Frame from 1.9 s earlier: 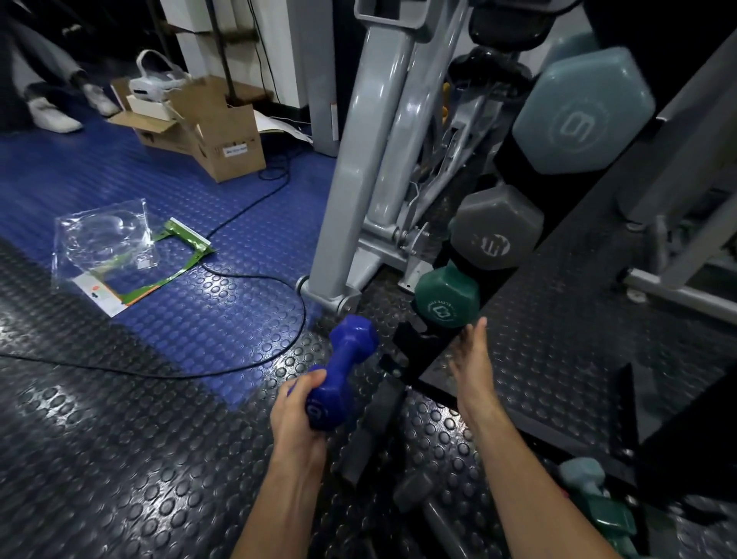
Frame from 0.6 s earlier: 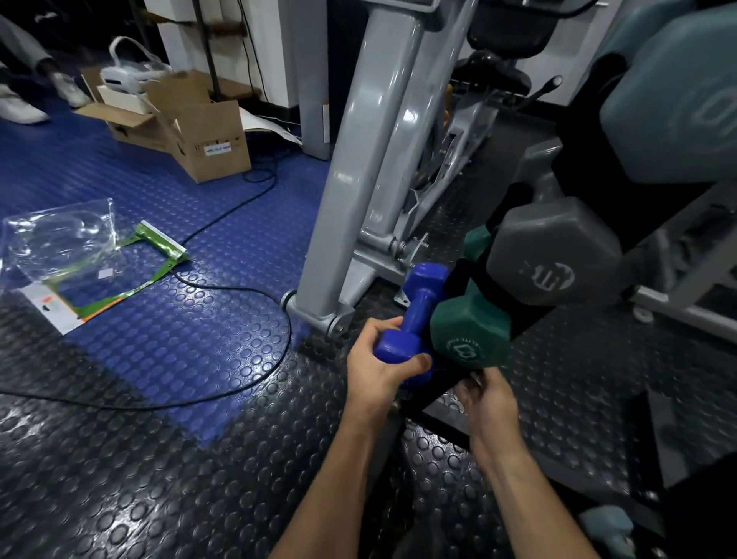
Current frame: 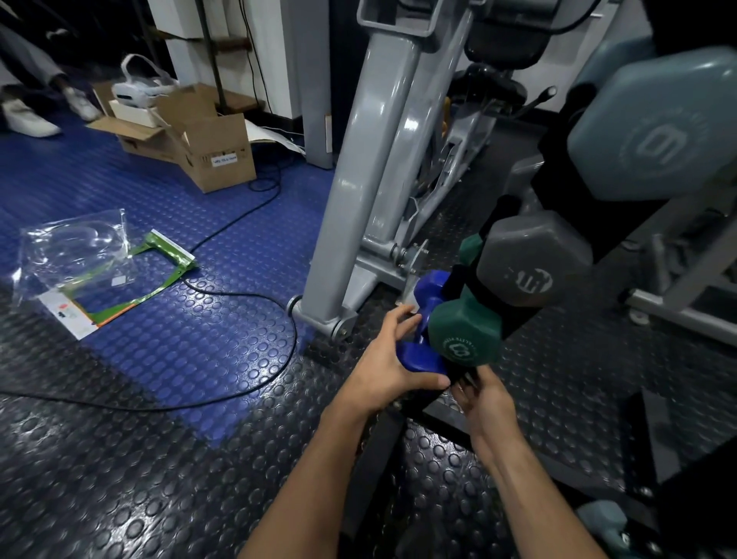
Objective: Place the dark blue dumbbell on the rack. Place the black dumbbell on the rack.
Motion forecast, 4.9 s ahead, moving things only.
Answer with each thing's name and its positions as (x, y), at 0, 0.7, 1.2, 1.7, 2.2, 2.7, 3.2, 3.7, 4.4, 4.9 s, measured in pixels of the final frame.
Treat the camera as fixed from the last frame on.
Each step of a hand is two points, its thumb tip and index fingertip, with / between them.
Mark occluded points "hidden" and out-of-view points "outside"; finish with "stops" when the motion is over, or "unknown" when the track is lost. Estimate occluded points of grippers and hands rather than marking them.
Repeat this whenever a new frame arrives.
dark blue dumbbell: (426, 328) (424, 374) stops
black dumbbell: hidden hidden outside outside outside (401, 545) outside (367, 500) (371, 466) (368, 460)
left hand: (451, 387)/(417, 308) (403, 362)/(392, 351) (395, 494)/(362, 505) outside outside (368, 484)/(367, 517) outside (377, 552)/(376, 545) (356, 440)/(382, 474) (338, 390)/(372, 423)
right hand: (472, 353)/(454, 346) (474, 367)/(456, 361) (440, 500)/(440, 504) outside outside outside/(410, 526) outside/(388, 535) (401, 487)/(402, 429) (376, 506)/(382, 498) (369, 505)/(382, 496)

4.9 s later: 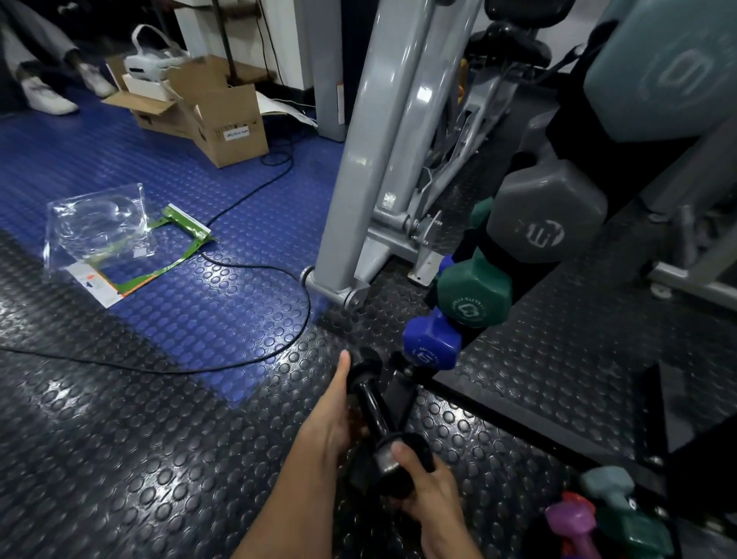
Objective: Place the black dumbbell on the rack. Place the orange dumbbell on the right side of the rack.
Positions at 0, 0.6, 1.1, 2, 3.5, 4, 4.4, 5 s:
black dumbbell: (378, 417) (393, 330) (402, 332) (401, 349) (406, 374) stops
dark green dumbbell: (636, 539) (636, 539) (636, 539) (636, 539) (636, 539) (636, 539) outside outside
left hand: (348, 353)/(381, 385) (398, 284)/(402, 313) (390, 276)/(401, 312) (391, 279)/(410, 306) (428, 404)/(421, 405) outside/(590, 533) outside (562, 524)/(542, 518)
right hand: (378, 456)/(391, 451) (383, 365)/(384, 369) (419, 357)/(394, 360) (398, 364)/(381, 357) (524, 428)/(517, 448) (669, 509)/(659, 517) (628, 530)/(640, 518) (641, 534)/(645, 522)

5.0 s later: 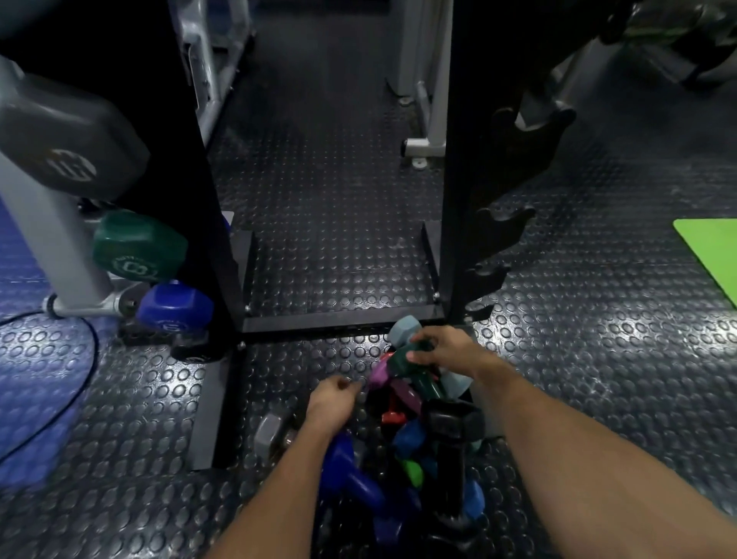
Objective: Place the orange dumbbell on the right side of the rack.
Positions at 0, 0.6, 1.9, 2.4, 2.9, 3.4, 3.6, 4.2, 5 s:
orange dumbbell: hidden (439, 346) (440, 355) (450, 356) (449, 357) (448, 358) (452, 358) (429, 326) (404, 305)
dark green dumbbell: (421, 378) (427, 371) (409, 390) (421, 390) (449, 407) (375, 356) (358, 364) (357, 368) (360, 370)
left hand: (366, 385)/(358, 389) (442, 355)/(428, 353) (412, 369)/(393, 365) (442, 409)/(408, 367) (449, 416)/(448, 360) (361, 330)/(346, 332) (338, 348)/(326, 355) (341, 357)/(323, 366) (367, 291)/(375, 306)
right hand: (408, 357)/(408, 348) (441, 343)/(435, 345) (443, 353)/(440, 352) (452, 355)/(461, 342) (453, 356)/(456, 345) (449, 358)/(457, 343) (450, 361)/(461, 345) (418, 333)/(445, 329) (421, 313)/(417, 307)

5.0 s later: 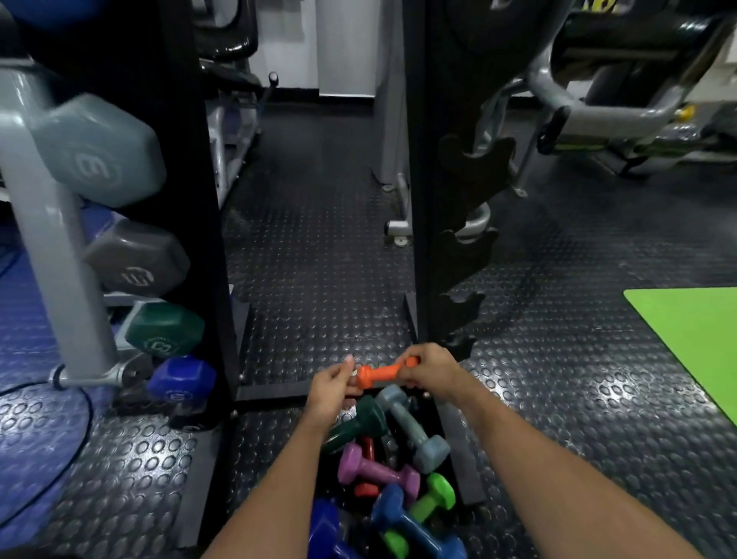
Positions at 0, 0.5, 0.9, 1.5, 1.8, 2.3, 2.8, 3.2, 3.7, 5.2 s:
orange dumbbell: (386, 372) (393, 290) (433, 51) hidden hidden hidden hidden hidden hidden hidden
left hand: (353, 360)/(360, 373) (369, 285)/(368, 279) (384, 53)/(389, 44) unknown
right hand: (400, 380)/(396, 374) (429, 312)/(413, 286) (483, 75)/(480, 25) unknown

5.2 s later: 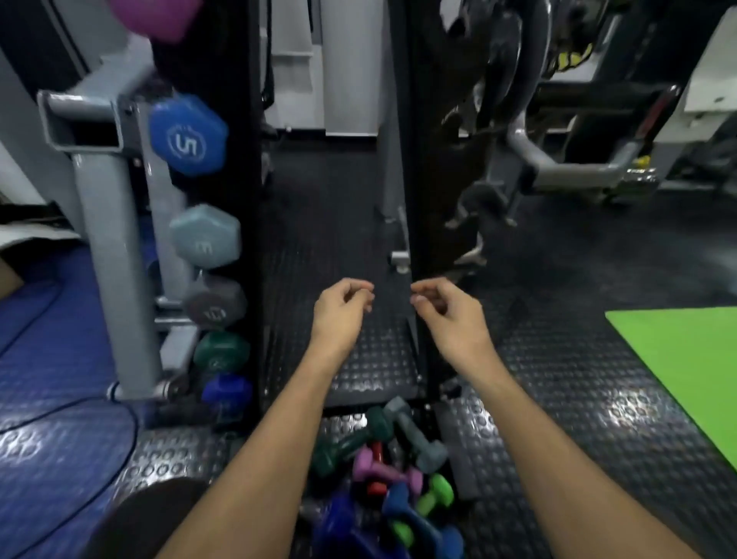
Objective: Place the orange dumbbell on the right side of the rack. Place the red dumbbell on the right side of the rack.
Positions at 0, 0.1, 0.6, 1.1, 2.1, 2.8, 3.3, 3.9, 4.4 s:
red dumbbell: (378, 459) (378, 459) (378, 459) (378, 459) (378, 459) (374, 462) (373, 461) (348, 426) (341, 404)
dark green dumbbell: (351, 443) (351, 443) (351, 443) (357, 425) (333, 437) stops
pink dumbbell: (387, 473) (387, 473) (387, 473) (387, 473) (373, 466) (396, 457) (399, 457) (387, 462) (374, 478)
left hand: (365, 291)/(377, 290) (361, 338)/(372, 339) (360, 448)/(353, 442) (369, 441)/(362, 434) (323, 427)/(314, 424) (378, 433)/(370, 436) (384, 450)/(376, 445) (353, 420)/(348, 406) (346, 395)/(339, 385)
right hand: (416, 298)/(410, 290) (409, 342)/(403, 339) (398, 443)/(395, 452) (383, 458)/(384, 467) (352, 473)/(362, 457) (384, 469)/(387, 439) (391, 471)/(392, 440) (362, 471)/(369, 443) (343, 499)/(354, 479)

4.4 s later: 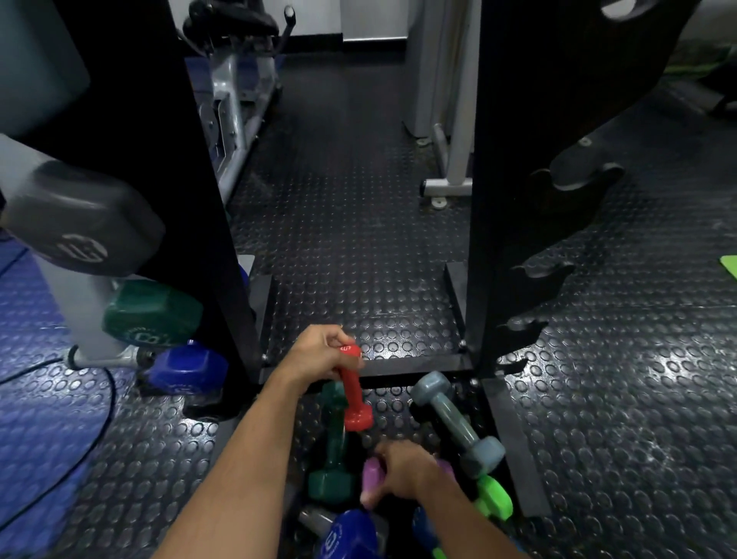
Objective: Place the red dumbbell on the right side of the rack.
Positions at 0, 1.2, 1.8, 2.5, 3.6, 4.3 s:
red dumbbell: (354, 388) (459, 85) hidden hidden hidden hidden
left hand: (363, 367)/(353, 351) (385, 48)/(420, 85) unknown
right hand: (360, 503)/(376, 469) (517, 165)/(520, 75) unknown

